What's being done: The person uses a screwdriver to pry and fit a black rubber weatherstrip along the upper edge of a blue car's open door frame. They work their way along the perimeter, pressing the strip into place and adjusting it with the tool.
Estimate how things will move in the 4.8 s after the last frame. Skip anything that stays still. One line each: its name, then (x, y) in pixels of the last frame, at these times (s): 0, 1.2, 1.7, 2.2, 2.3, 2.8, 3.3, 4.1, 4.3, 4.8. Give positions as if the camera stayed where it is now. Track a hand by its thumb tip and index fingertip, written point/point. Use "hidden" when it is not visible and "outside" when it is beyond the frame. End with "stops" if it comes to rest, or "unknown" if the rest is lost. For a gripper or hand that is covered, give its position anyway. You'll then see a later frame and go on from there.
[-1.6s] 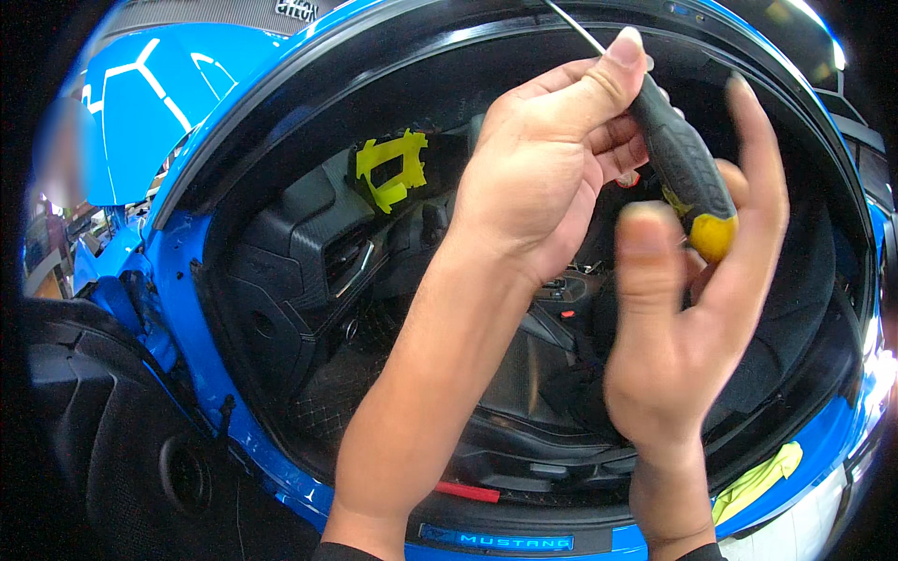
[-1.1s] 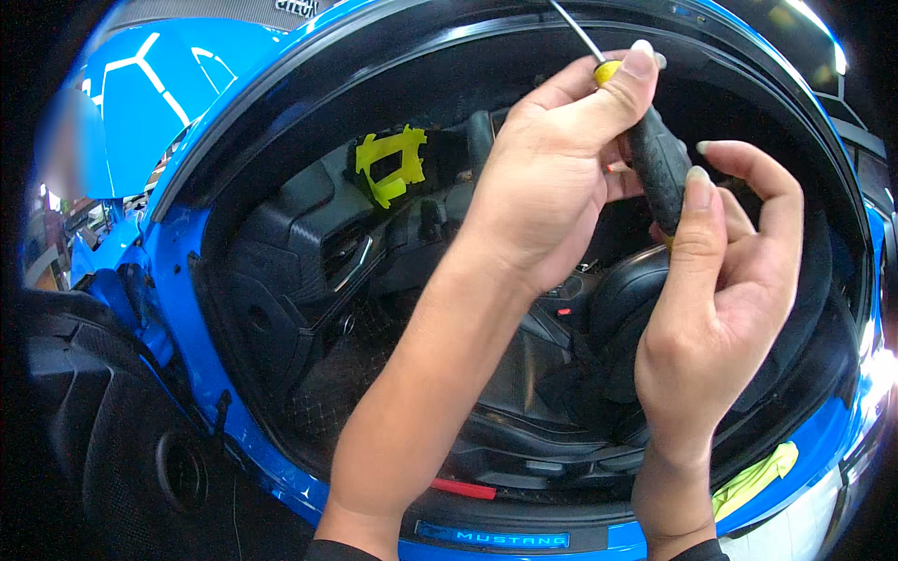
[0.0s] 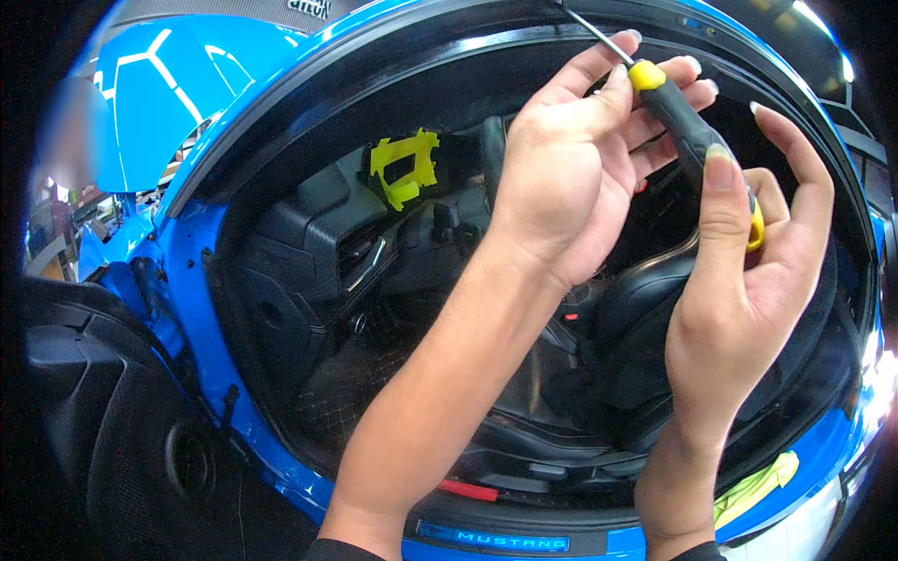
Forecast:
black and yellow screwdriver: (671, 109) (662, 105) (684, 96) (663, 105) (656, 98) (633, 330) outside (294, 229) (290, 228) (302, 224)
left hand: (604, 49)/(640, 45) (623, 63)/(652, 66) (646, 56)/(646, 32) (575, 30)/(606, 18) (555, 25)/(593, 22) (558, 127)/(560, 142) (253, 125)/(230, 100) (240, 135)/(235, 98) stops
right hand: (731, 159)/(752, 108) (720, 135)/(748, 93) (735, 129)/(767, 71) (681, 160)/(736, 65) (666, 146)/(722, 59) (641, 385)/(652, 324) outside (307, 231)/(274, 248) (304, 237)/(268, 248) (306, 237)/(286, 246)

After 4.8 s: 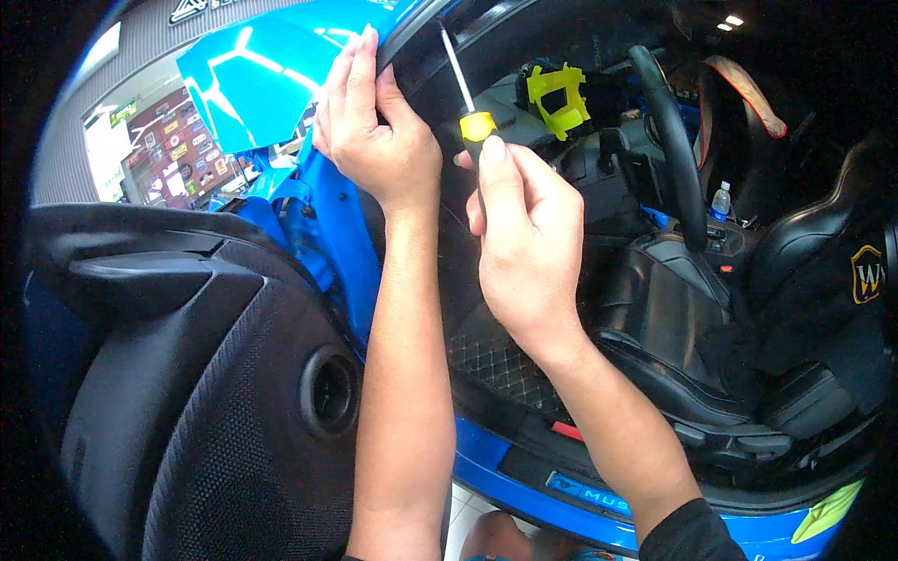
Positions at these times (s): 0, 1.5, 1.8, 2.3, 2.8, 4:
right hand: (489, 146)/(461, 163) (485, 148)/(460, 162) (487, 149)/(461, 164) (487, 144)/(458, 156) (487, 148)/(464, 170) (483, 146)/(478, 176)

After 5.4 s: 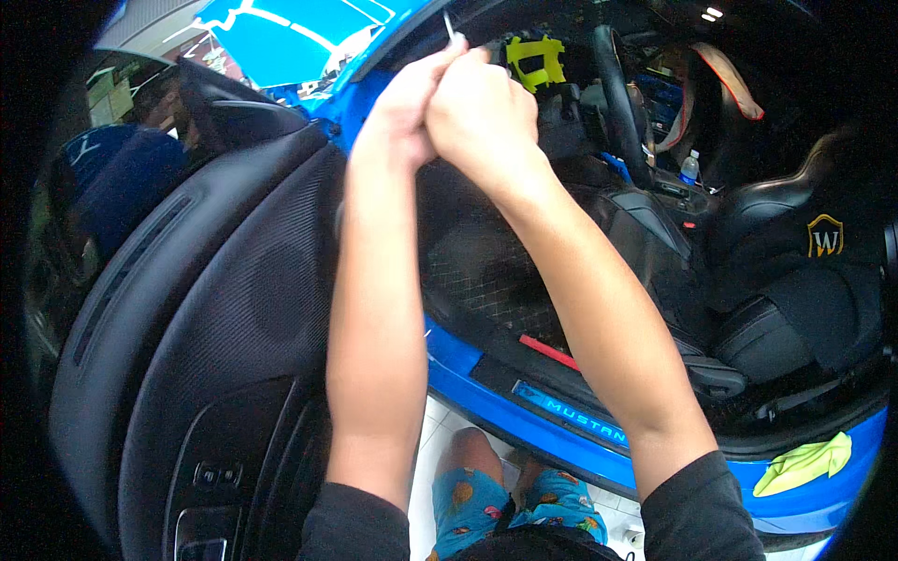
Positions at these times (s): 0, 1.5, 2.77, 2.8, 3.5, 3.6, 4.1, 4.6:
black and yellow screwdriver: (453, 36) (419, 84) (439, 95) (435, 109) (415, 88) (420, 93) (416, 88) (436, 82)
left hand: (455, 41)/(490, 57) (430, 26)/(440, 45) (466, 48)/(462, 63) (473, 57)/(461, 71) (444, 26)/(448, 35) (443, 34)/(451, 43) (459, 48)/(435, 64) (448, 36)/(472, 40)
right hand: (450, 76)/(479, 62) (461, 93)/(394, 121) (422, 115)/(444, 129) (415, 121)/(452, 132) (435, 109)/(395, 114) (440, 120)/(405, 119) (417, 122)/(441, 96) (454, 107)/(417, 131)

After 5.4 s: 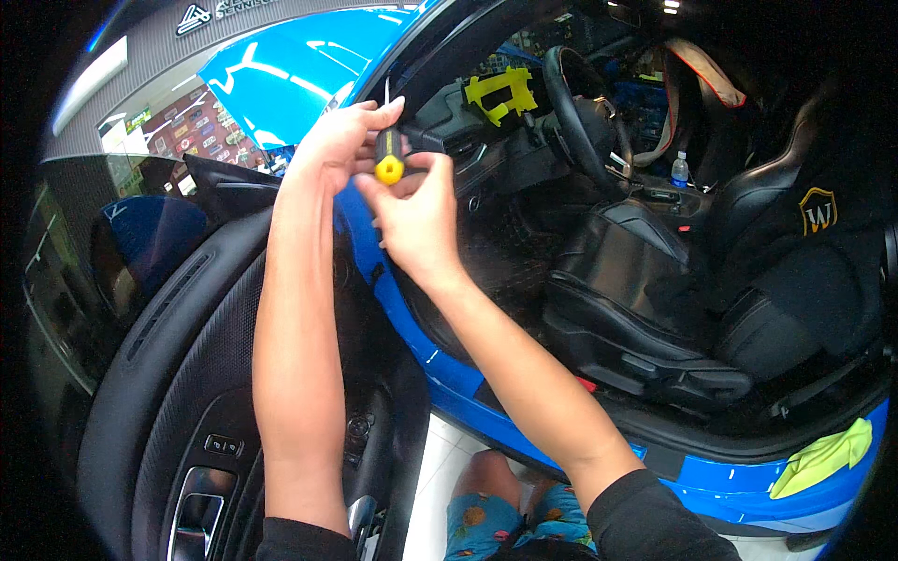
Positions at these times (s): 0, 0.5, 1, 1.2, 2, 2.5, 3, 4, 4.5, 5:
black and yellow screwdriver: (389, 140) (379, 142) (386, 145) (381, 144) (361, 141) (436, 159) (558, 380) (582, 451) (587, 455) (602, 459)
left hand: (407, 104)/(396, 113) (373, 110)/(398, 108) (392, 139)/(377, 132) (380, 135)/(380, 122) (364, 112)/(379, 114) (398, 83)/(392, 84) (392, 71)/(399, 79) (375, 75)/(382, 81) (384, 76)/(386, 81) (389, 77)/(387, 78)
right hand: (363, 179)/(408, 162) (391, 162)/(370, 168) (357, 171)/(362, 170) (386, 153)/(362, 165) (355, 160)/(343, 169) (397, 191)/(413, 202) (537, 402)/(538, 405) (569, 470)/(569, 475) (574, 473)/(577, 479) (589, 472)/(587, 478)

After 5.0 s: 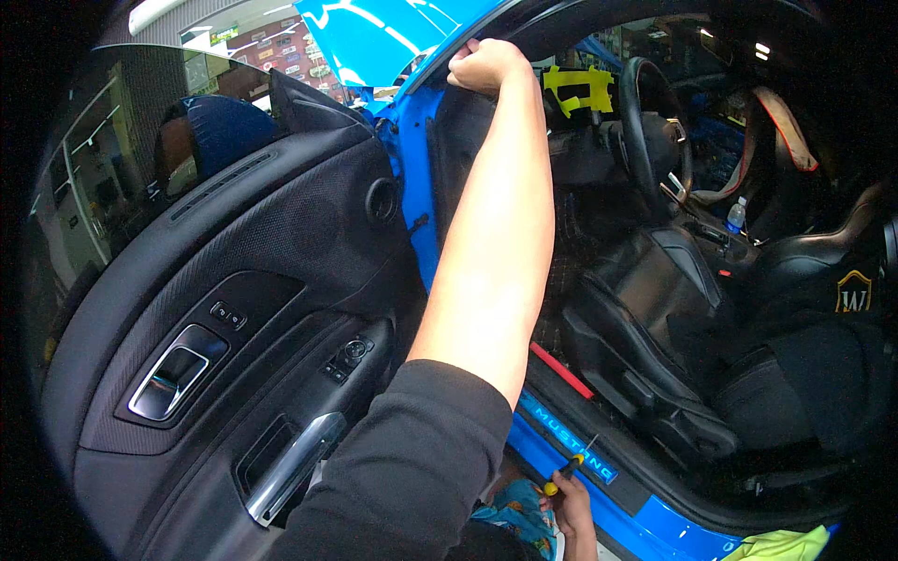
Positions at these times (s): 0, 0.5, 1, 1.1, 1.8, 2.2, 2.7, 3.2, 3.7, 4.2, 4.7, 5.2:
black and yellow screwdriver: (572, 466) (580, 467) (583, 466) (579, 466) (573, 471) (567, 469) (568, 471) (566, 472) (558, 472) (556, 474) stops
right hand: (556, 474)/(553, 480) (565, 474)/(561, 480) (569, 477)/(558, 475) (568, 474)/(560, 480) (560, 480)/(555, 486) (554, 479)/(548, 486) (554, 480)/(548, 488) (553, 480)/(548, 488) (545, 480)/(540, 489) (545, 480)/(539, 489) (540, 484)/(536, 492) (539, 485)/(536, 491)

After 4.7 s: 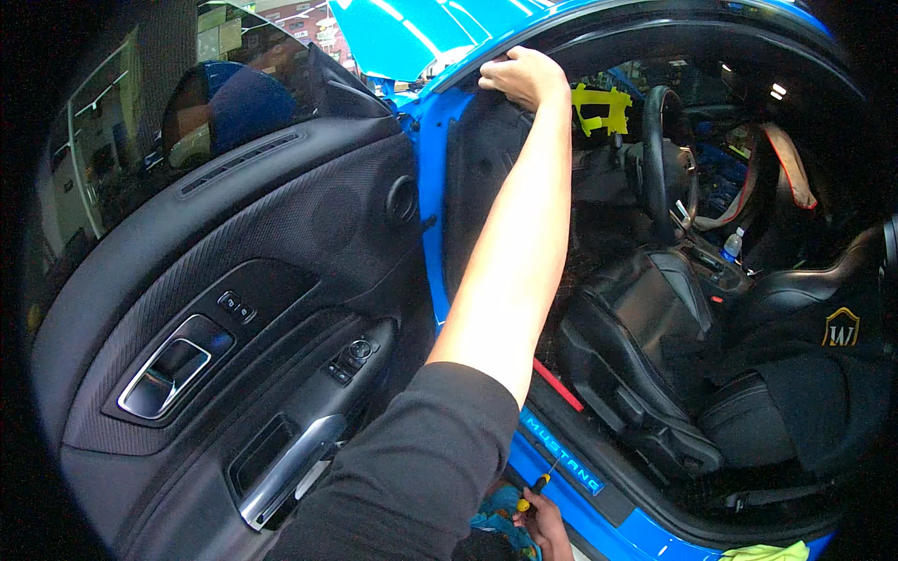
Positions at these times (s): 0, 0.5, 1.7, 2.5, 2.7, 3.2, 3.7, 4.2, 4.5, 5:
black and yellow screwdriver: (540, 484) (538, 485) (548, 275) (471, 133) (473, 136) (472, 134) (474, 134) (473, 133) (459, 130) (455, 132)
left hand: (503, 51)/(504, 61) (510, 49)/(507, 60) (474, 343)/(475, 349) (424, 454)/(426, 464) stops
right hand: (527, 492)/(523, 500) (526, 493)/(523, 499) (562, 281)/(533, 294) (475, 131)/(460, 147) (476, 133)/(463, 151) (477, 131)/(460, 151) (478, 131)/(463, 148) (474, 130)/(462, 147) (478, 116)/(451, 121) (472, 118)/(444, 120)

